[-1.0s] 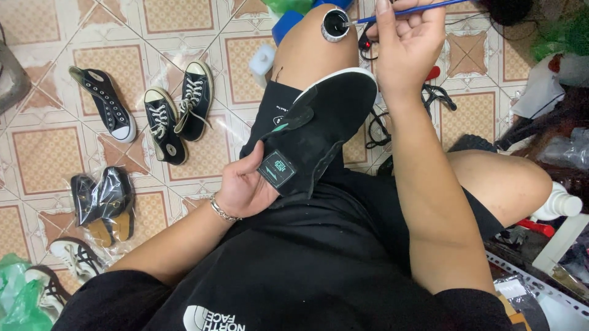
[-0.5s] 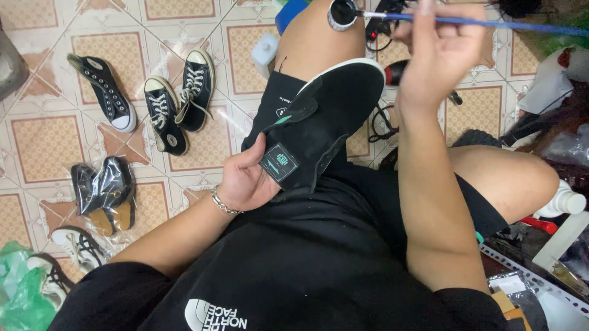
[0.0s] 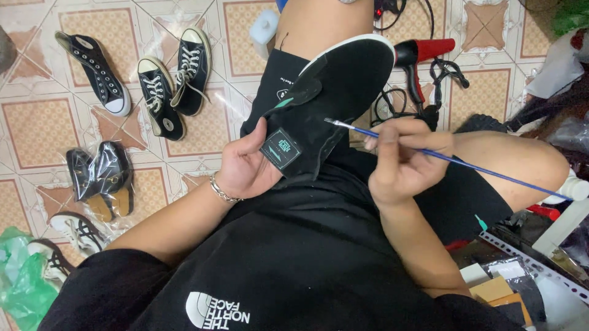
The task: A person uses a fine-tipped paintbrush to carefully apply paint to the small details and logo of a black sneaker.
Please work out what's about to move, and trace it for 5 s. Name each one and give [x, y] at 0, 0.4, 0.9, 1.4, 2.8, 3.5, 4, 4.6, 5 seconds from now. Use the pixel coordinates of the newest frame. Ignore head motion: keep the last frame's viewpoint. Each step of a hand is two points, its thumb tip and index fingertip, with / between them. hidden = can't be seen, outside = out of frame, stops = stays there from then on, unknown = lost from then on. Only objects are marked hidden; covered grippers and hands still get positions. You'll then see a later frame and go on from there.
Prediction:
blue fine-tipped paintbrush: [446, 158] [440, 177] [439, 184] [444, 175] outside [484, 82] [452, 169] [446, 184] [437, 187]
right hand: [387, 119]/[396, 141] [376, 138]/[403, 152] [368, 136]/[384, 152] [372, 133]/[384, 148] outside [438, 59]/[458, 68] [382, 120]/[388, 141] [374, 134]/[394, 151] [367, 136]/[379, 160]

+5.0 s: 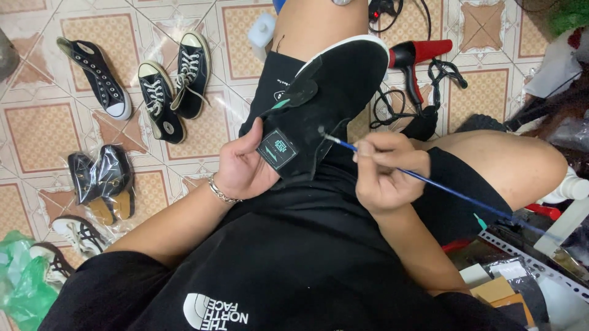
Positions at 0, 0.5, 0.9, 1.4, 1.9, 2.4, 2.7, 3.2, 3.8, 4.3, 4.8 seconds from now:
blue fine-tipped paintbrush: [433, 184] [479, 102] [482, 0] outside outside [471, 68] [431, 152] [428, 185] [427, 192] [392, 224] [465, 185]
right hand: [363, 134]/[374, 158] [418, 67]/[436, 78] outside outside outside [435, 50]/[450, 55] [378, 129]/[400, 147] [360, 143]/[373, 168] [362, 141]/[372, 164] [339, 165]/[357, 179] [416, 135]/[425, 154]

